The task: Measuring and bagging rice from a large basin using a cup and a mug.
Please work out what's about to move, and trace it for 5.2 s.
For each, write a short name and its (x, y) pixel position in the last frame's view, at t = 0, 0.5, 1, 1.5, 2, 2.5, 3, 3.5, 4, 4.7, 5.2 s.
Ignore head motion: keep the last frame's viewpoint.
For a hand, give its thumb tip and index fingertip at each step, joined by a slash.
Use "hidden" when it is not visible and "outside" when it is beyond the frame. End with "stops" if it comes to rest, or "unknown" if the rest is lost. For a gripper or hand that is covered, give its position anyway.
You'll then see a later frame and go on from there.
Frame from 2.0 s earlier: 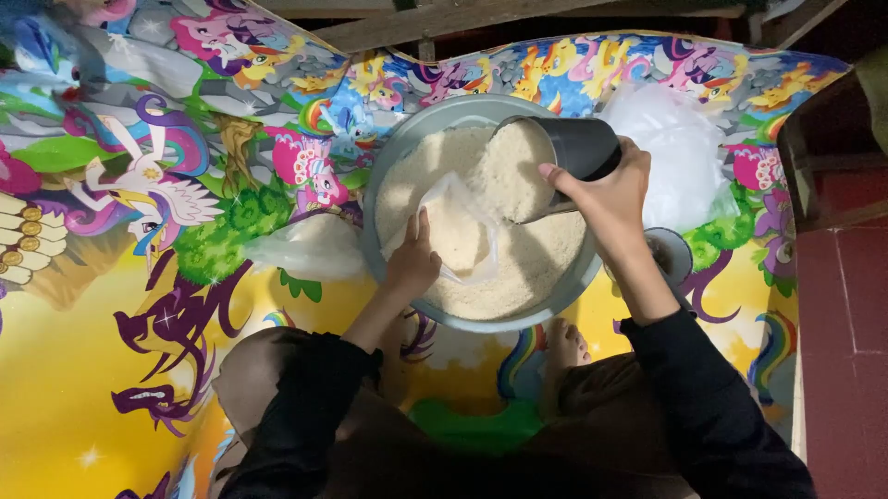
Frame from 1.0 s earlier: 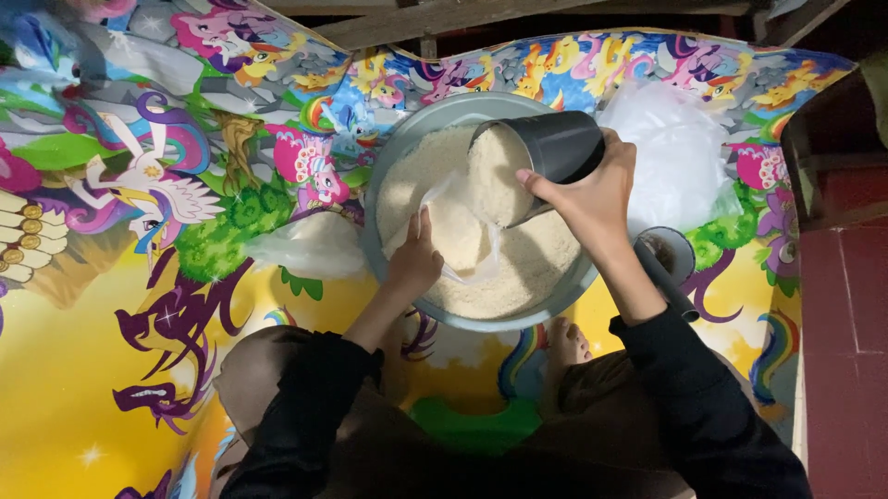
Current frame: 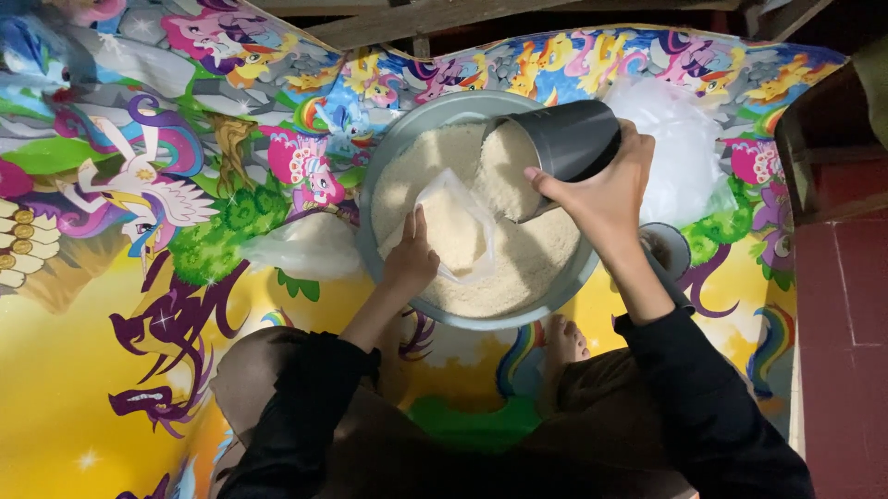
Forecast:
dark metal measuring cup: (552, 152) (534, 159) (526, 158) (535, 154) (548, 148) (556, 145) (551, 144) (542, 145) (535, 144) (529, 143) (528, 147)
right hand: (530, 175)/(601, 127) (510, 185)/(581, 131) (499, 190)/(578, 125) (505, 185)/(586, 119) (520, 181)/(605, 112) (529, 179)/(614, 107) (521, 182)/(606, 104) (508, 187)/(602, 102) (502, 191)/(597, 99) (492, 192)/(589, 97) (492, 199)/(587, 102)

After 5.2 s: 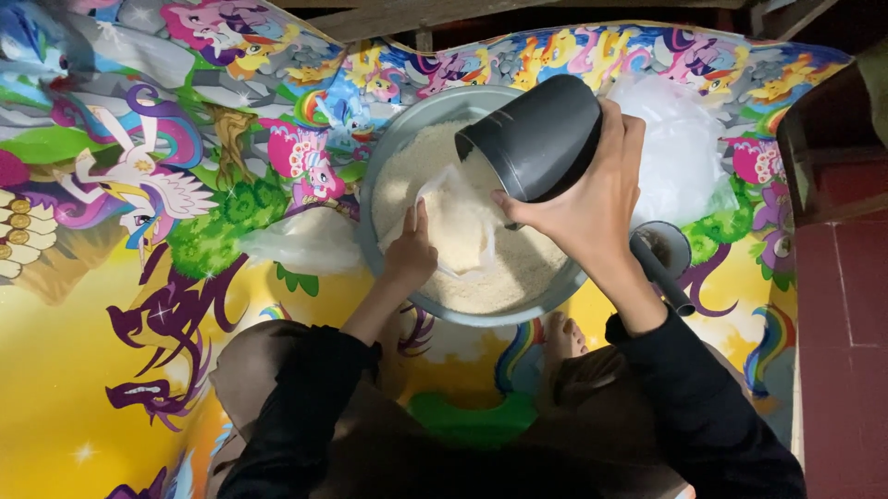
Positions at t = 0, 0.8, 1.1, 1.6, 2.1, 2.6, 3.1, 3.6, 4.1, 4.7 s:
dark metal measuring cup: (531, 141) (545, 143) (547, 142) (536, 132) (527, 126) (519, 121) (516, 115) (514, 118) (526, 126) (544, 144)
right hand: (495, 194)/(592, 97) (511, 195)/(612, 97) (512, 192)/(615, 96) (501, 185)/(605, 82) (492, 180)/(594, 78) (484, 175)/(585, 73) (478, 171)/(581, 67) (478, 178)/(580, 69) (489, 191)/(598, 79) (523, 174)/(610, 103)

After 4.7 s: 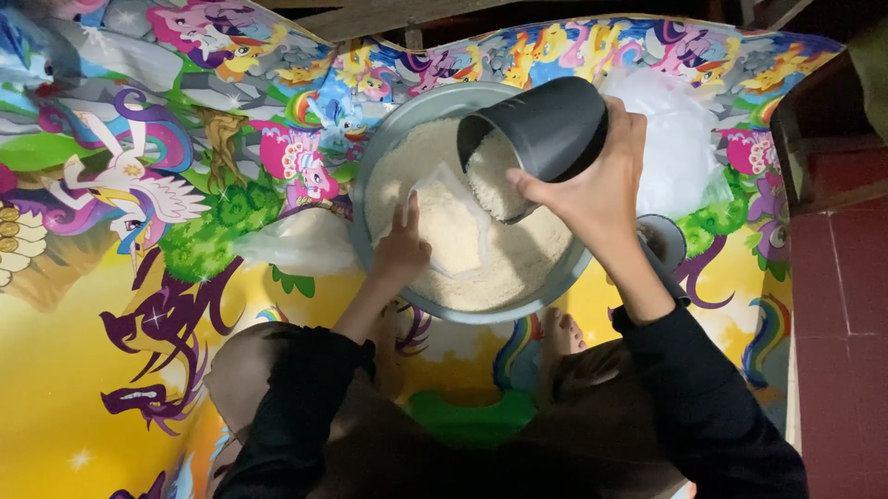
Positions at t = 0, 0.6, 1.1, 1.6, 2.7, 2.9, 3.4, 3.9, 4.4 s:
dark metal measuring cup: (533, 141) (539, 151) (563, 141) (583, 155) (598, 180) (600, 198) (596, 185) (587, 180) (595, 149)
left hand: (419, 246)/(414, 193) (420, 213)/(405, 215) (402, 210)/(385, 171) (493, 256)/(491, 260) (477, 252)/(482, 248) (476, 249)/(481, 246) (484, 254)/(479, 242) (480, 244)/(487, 232) (480, 284)/(490, 273)
right hand: (513, 172)/(598, 99) (557, 134)/(582, 133) (619, 118)/(592, 144) (662, 132)/(607, 140) (670, 168)/(626, 149) (669, 192)/(619, 140) (665, 176)/(623, 139) (652, 171)/(617, 129) (674, 130)/(629, 124)

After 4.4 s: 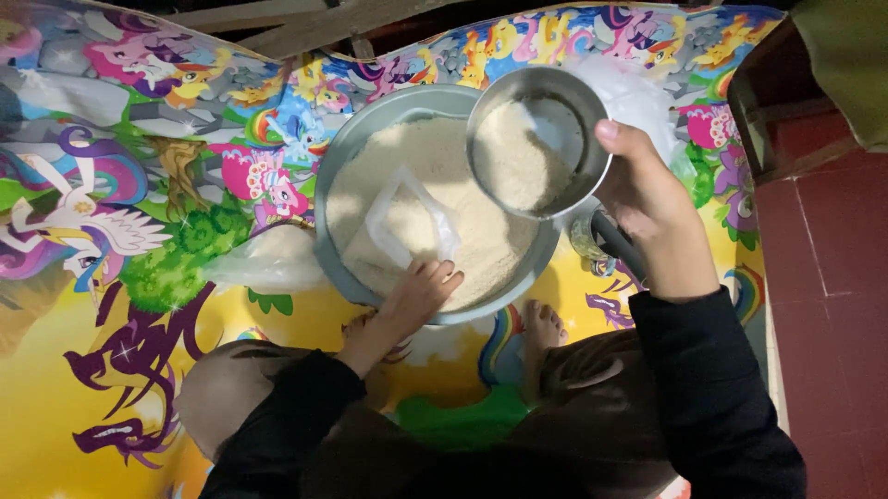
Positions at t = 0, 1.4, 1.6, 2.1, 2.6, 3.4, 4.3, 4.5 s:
dark metal measuring cup: (538, 143) (575, 107) (581, 106) (580, 104) (602, 102) (600, 101) (599, 100) (581, 103)
left hand: (453, 288)/(461, 276) (411, 271)/(421, 268) (391, 232)/(408, 224) (379, 205)/(367, 198) (390, 170)/(398, 158) (384, 166)/(411, 152) (393, 180)/(369, 142) (391, 231)/(368, 234)
right hand: (607, 118)/(570, 114) (645, 101)/(598, 77) (654, 100)/(610, 78) (651, 98)/(605, 75) (671, 98)/(626, 78) (665, 94)/(621, 75) (674, 89)/(635, 73) (657, 92)/(618, 81)

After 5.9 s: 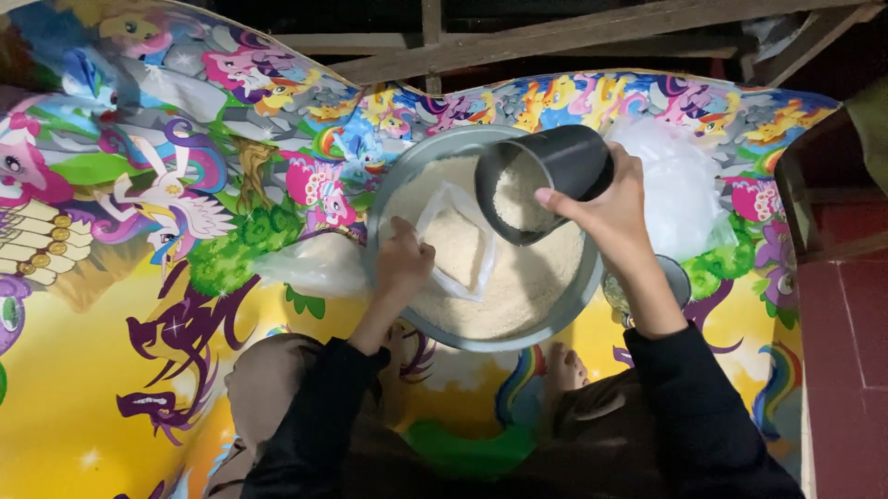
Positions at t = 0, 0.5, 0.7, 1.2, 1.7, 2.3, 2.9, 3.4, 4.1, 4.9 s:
dark metal measuring cup: (542, 180) (511, 164) (510, 160) (507, 156) (505, 153) (500, 147) (499, 144) (503, 152) (517, 161) (524, 133)
left hand: (420, 243)/(406, 229) (419, 242)/(408, 233) (419, 245)/(408, 235) (426, 245)/(433, 230) (428, 257)/(423, 216) stops
right hand: (534, 191)/(588, 151) (487, 199)/(558, 120) (487, 199)/(560, 113) (482, 200)/(557, 108) (477, 202)/(555, 106) (479, 200)/(554, 104) (475, 200)/(550, 101) (479, 212)/(553, 108) (492, 222)/(573, 119) (488, 193)/(585, 98)

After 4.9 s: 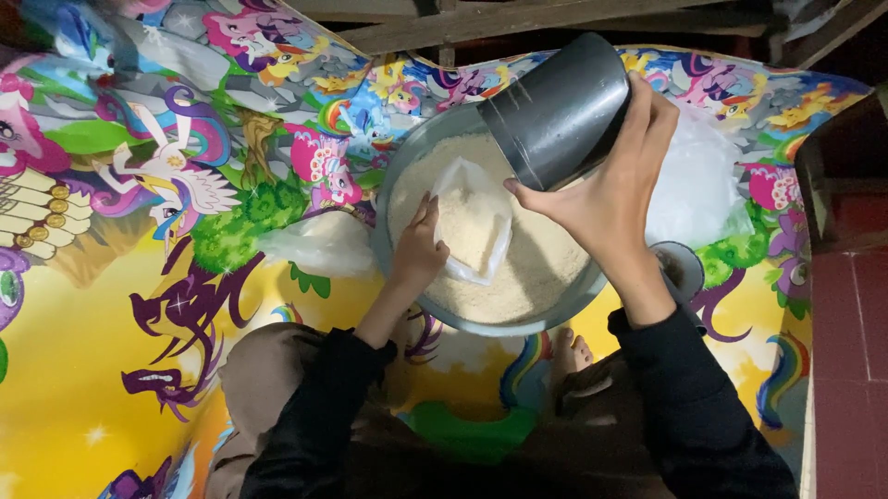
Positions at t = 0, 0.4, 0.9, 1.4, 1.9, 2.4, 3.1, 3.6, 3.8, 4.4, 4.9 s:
dark metal measuring cup: (555, 112) (541, 107) (514, 141) (525, 140) (504, 157) (574, 157) (571, 217) stops
open clear plastic bag of rice: (470, 222) (469, 221) (466, 229) (467, 229) (466, 240) (471, 220) (471, 216) (471, 216) (467, 219) (472, 227) (487, 229)
left hand: (435, 246)/(433, 198) (435, 246)/(433, 198) (436, 246)/(434, 196) (436, 242)/(433, 196) (436, 241)/(432, 195) (439, 240)/(435, 195) (449, 214)/(410, 188) (445, 210)/(440, 208) (453, 209)/(440, 205) (448, 208)/(439, 207) (432, 212)/(430, 193)
right hand: (510, 176)/(629, 73) (497, 174)/(616, 70) (488, 213)/(585, 96) (496, 208)/(597, 103) (492, 221)/(552, 118) (614, 144)/(631, 146) (584, 204)/(587, 217) (542, 227)/(550, 212) (517, 220)/(508, 230) (504, 230)/(511, 235) (545, 227)/(564, 231)

